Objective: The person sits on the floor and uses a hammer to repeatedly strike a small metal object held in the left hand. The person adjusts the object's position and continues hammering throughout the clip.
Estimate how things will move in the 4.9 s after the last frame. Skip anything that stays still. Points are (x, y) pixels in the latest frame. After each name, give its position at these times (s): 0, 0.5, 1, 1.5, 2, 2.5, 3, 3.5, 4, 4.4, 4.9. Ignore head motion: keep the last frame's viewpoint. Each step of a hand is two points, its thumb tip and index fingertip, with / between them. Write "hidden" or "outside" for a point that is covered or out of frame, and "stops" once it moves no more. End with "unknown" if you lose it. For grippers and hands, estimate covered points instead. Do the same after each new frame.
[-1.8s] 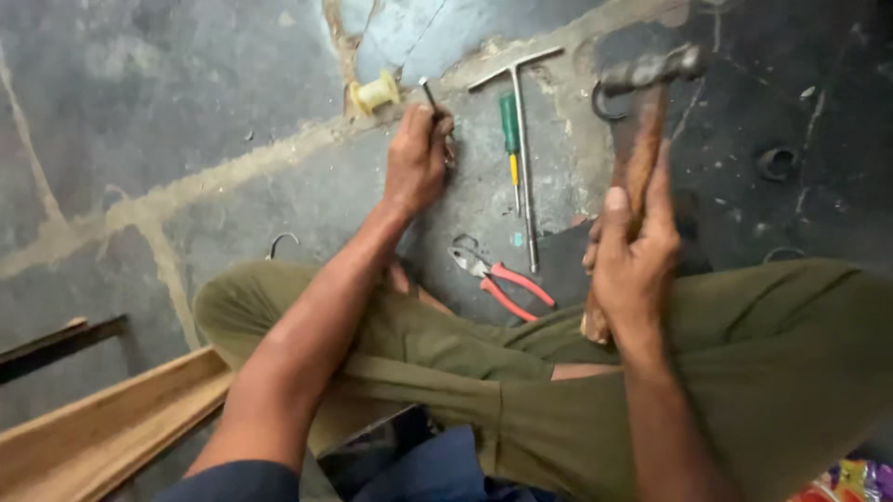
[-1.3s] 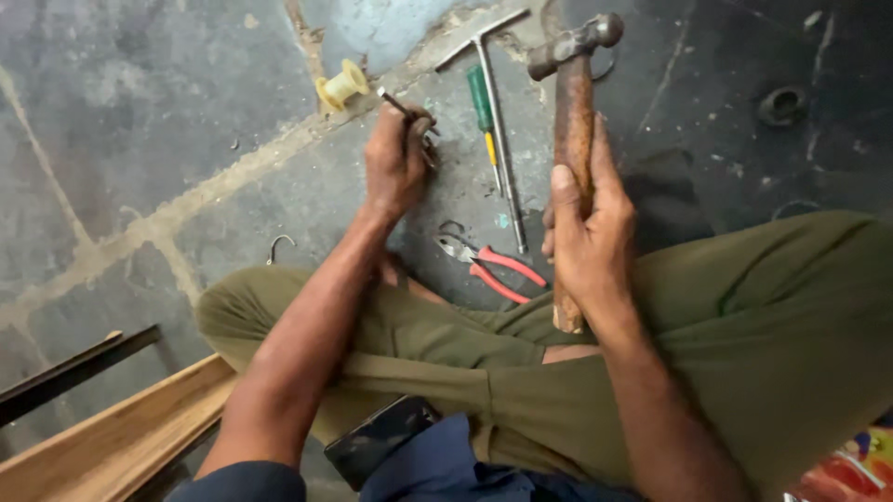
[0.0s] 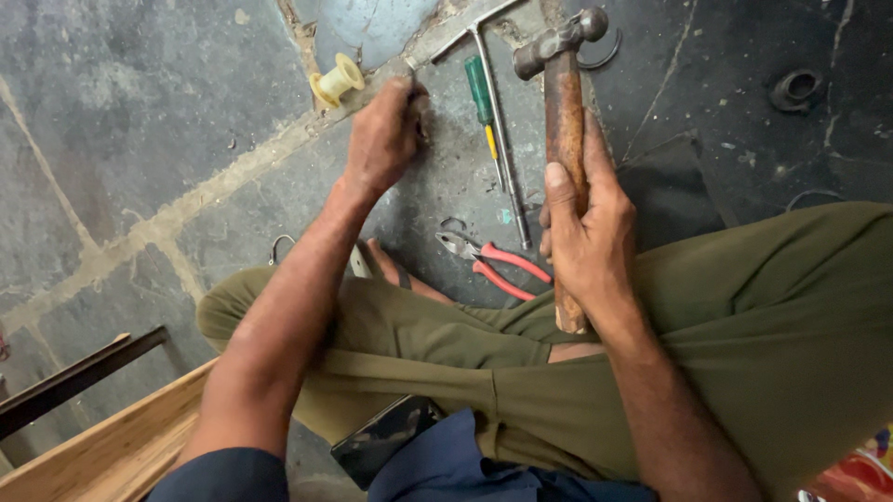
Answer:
ball-peen hammer with wooden handle: (565, 149) (564, 151) (563, 153) (561, 155) (553, 155) (503, 125) (501, 141) (512, 136) (513, 128) (492, 113) (488, 125)
thin metal punch rod: (414, 86) (377, 59) (401, 75) (424, 86) (429, 86) (438, 92) (435, 86) (414, 82) (420, 87) (425, 85) (425, 94)
left hand: (423, 101)/(417, 93) (390, 70)/(394, 72) (411, 86)/(413, 82) (428, 99)/(426, 91) (433, 99)/(430, 89) (439, 104)/(435, 92) (436, 104)/(432, 88) (420, 95)/(416, 88) (424, 99)/(418, 89) (429, 99)/(422, 83) (427, 104)/(422, 94)
right hand: (550, 167)/(583, 109) (549, 169)/(579, 112) (550, 171)/(577, 116) (547, 170)/(577, 117) (542, 176)/(580, 112) (502, 152)/(526, 68) (498, 164)/(513, 78) (506, 167)/(531, 92) (505, 164)/(536, 84) (488, 148)/(509, 61) (483, 151)/(506, 64)

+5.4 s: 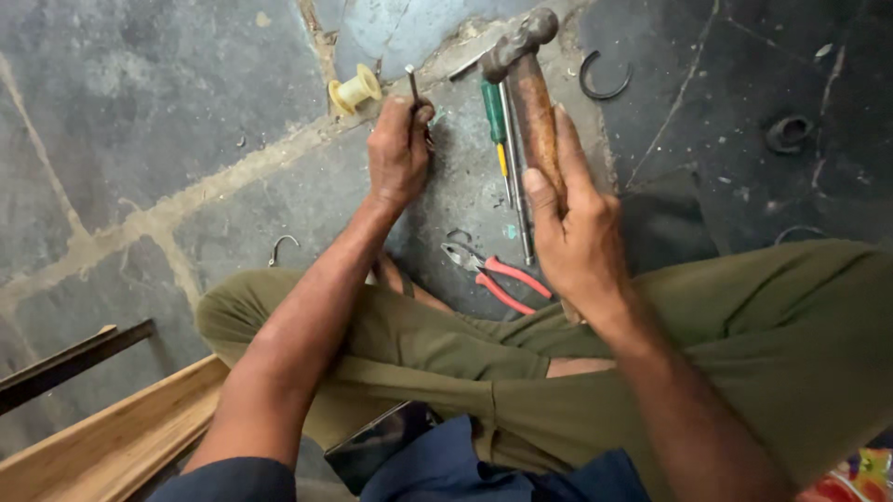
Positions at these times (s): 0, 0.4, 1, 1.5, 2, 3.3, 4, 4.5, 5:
ball-peen hammer with wooden handle: (541, 148) (535, 154) (516, 147) (578, 130) (556, 143) (550, 147) (543, 148) (546, 156) (547, 161)
thin metal punch rod: (416, 102) (415, 100) (438, 109) (451, 107) (425, 92) (411, 131) (433, 139) stops
small dark metal part: (428, 141) (428, 141) hidden hidden hidden (438, 173) (441, 173) hidden hidden
left hand: (421, 110)/(420, 108) (422, 110)/(420, 109) (439, 122)/(434, 108) (450, 124)/(446, 116) (421, 114)/(422, 102) (420, 141)/(426, 139) (440, 147)/(442, 144) (445, 152)/(444, 146) (447, 153)/(446, 147)
right hand: (533, 176)/(566, 112) (527, 177)/(560, 114) (508, 182)/(543, 104) (564, 176)/(618, 94) (545, 173)/(584, 99) (539, 163)/(570, 106) (534, 167)/(563, 116) (540, 184)/(573, 121) (534, 184)/(569, 116)

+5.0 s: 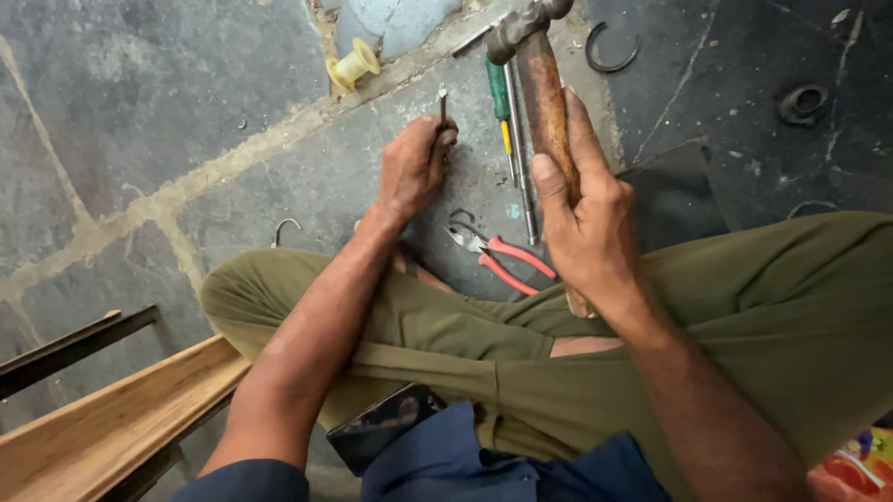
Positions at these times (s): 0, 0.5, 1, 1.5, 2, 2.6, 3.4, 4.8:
ball-peen hammer with wooden handle: (551, 134) (565, 167) (530, 181) (578, 176) (789, 280) (616, 158) (580, 168) (735, 228)
thin metal punch rod: (442, 123) (463, 134) (476, 128) (475, 125) (477, 123) (414, 95) (431, 118) (468, 118)
left hand: (450, 134)/(449, 129) (463, 143)/(460, 132) (474, 138)/(470, 124) (471, 137)/(467, 124) (469, 138)/(468, 124) (427, 114)/(428, 108) (432, 130)/(435, 127) (460, 133)/(459, 121)
right hand: (538, 157)/(575, 88) (546, 197)/(598, 115) (522, 214)/(554, 147) (565, 208)/(613, 137) (728, 280)/outside (598, 183)/(636, 111) (566, 196)/(602, 133) (620, 222)/(730, 127)

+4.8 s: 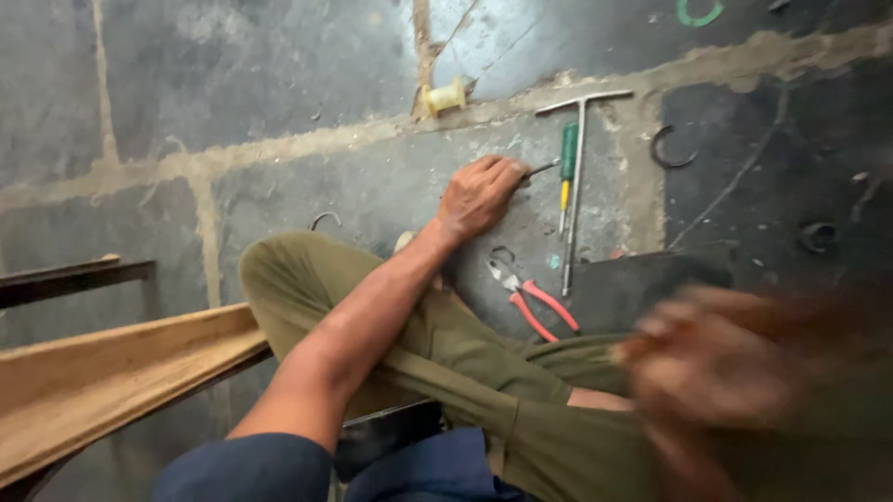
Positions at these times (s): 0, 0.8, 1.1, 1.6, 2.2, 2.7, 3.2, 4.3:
ball-peen hammer with wooden handle: (795, 323) (625, 238) (620, 237) (589, 235) (582, 214) (621, 217) (622, 216) (593, 240)
thin metal punch rod: (529, 173) (469, 138) (472, 147) (498, 166) (513, 160) (463, 114) (480, 137) (507, 181)
left hand: (518, 184)/(520, 174) (475, 151)/(473, 154) (474, 158)/(475, 160) (497, 174)/(497, 166) (497, 172)/(502, 162) (470, 133)/(463, 134) (487, 153)/(486, 155) (500, 192)/(509, 182)
right hand: (691, 295)/(804, 242) (610, 258)/(652, 214) (608, 257)/(648, 213) (572, 259)/(619, 204) (566, 240)/(609, 173) (603, 233)/(647, 191) (608, 231)/(650, 191) (577, 272)/(630, 214)

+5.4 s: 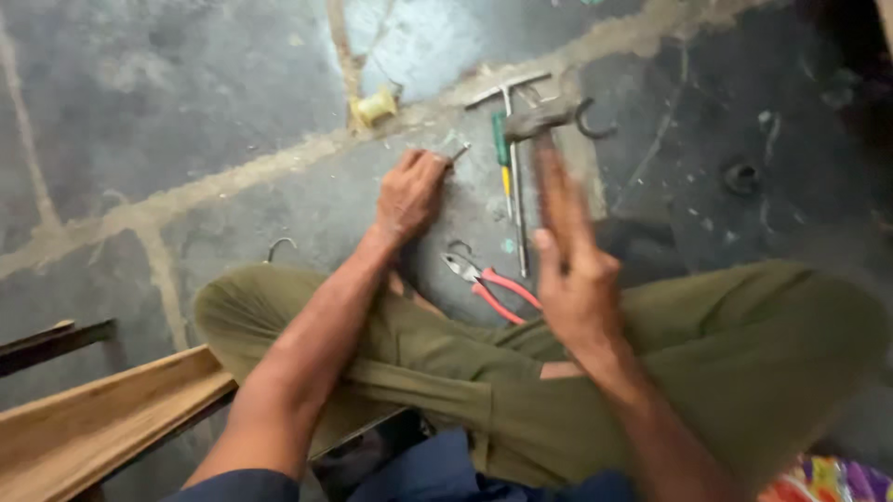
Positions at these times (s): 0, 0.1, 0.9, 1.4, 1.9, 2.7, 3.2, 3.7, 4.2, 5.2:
ball-peen hammer with wooden handle: (555, 202) (578, 187) (558, 206) (598, 168) (567, 178) (577, 178) (569, 183) (575, 201) (555, 222) (534, 233)
thin metal punch rod: (451, 160) (439, 151) (419, 146) (445, 144) (428, 131) (411, 154) (432, 173) (450, 169) (453, 166) (471, 179)
small dark metal part: (429, 186) (429, 186) (429, 186) hidden hidden (437, 198) (441, 198) stops
left hand: (443, 171)/(448, 166) (433, 164)/(436, 157) (425, 157)/(421, 158) (444, 160)/(438, 153) (435, 150)/(429, 146) (423, 168)/(423, 168) (438, 183)/(435, 175) (453, 184)/(447, 174) (458, 180)/(451, 172) (458, 195)/(462, 182)
right hand: (545, 232)/(578, 171) (560, 213)/(605, 163) (545, 220)/(573, 177) (566, 230)/(622, 160) (547, 207)/(580, 150) (560, 190)/(590, 139) (552, 194)/(584, 139) (563, 235)/(597, 168) (540, 260)/(579, 191) (524, 264)/(556, 203)

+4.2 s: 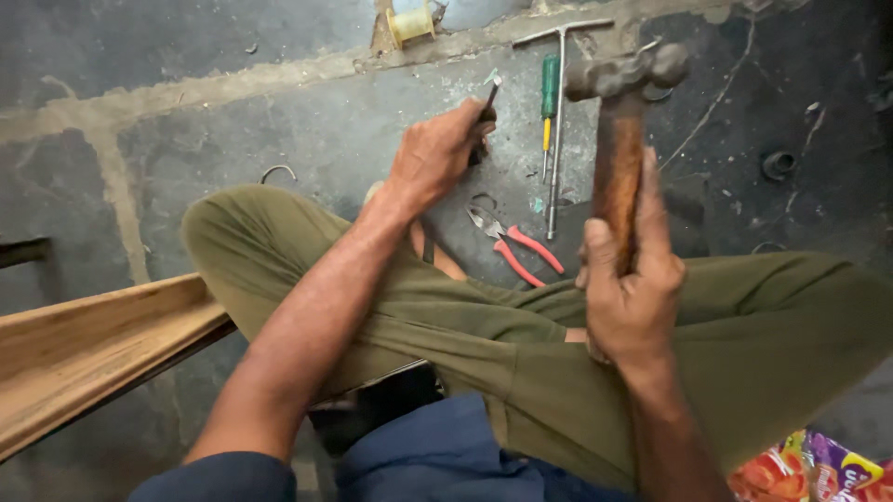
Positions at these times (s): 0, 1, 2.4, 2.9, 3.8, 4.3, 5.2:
ball-peen hammer with wooden handle: (617, 184) (590, 193) (797, 272) (636, 168) (602, 190) (764, 247) (615, 192)
thin metal punch rod: (484, 112) (501, 129) (501, 128) (468, 108) (490, 135) (494, 133) (436, 106)
left hand: (488, 128)/(480, 118) (484, 145)/(492, 131) (486, 145)/(493, 135) (475, 120)/(467, 111) (477, 148)/(487, 132) (474, 150)/(489, 132) (451, 120)/(443, 113)
right hand: (592, 222)/(650, 153) (571, 225)/(625, 162) (751, 292)/outside (621, 203)/(663, 149) (588, 222)/(632, 167) (677, 267)/(754, 216) (598, 221)/(643, 168)

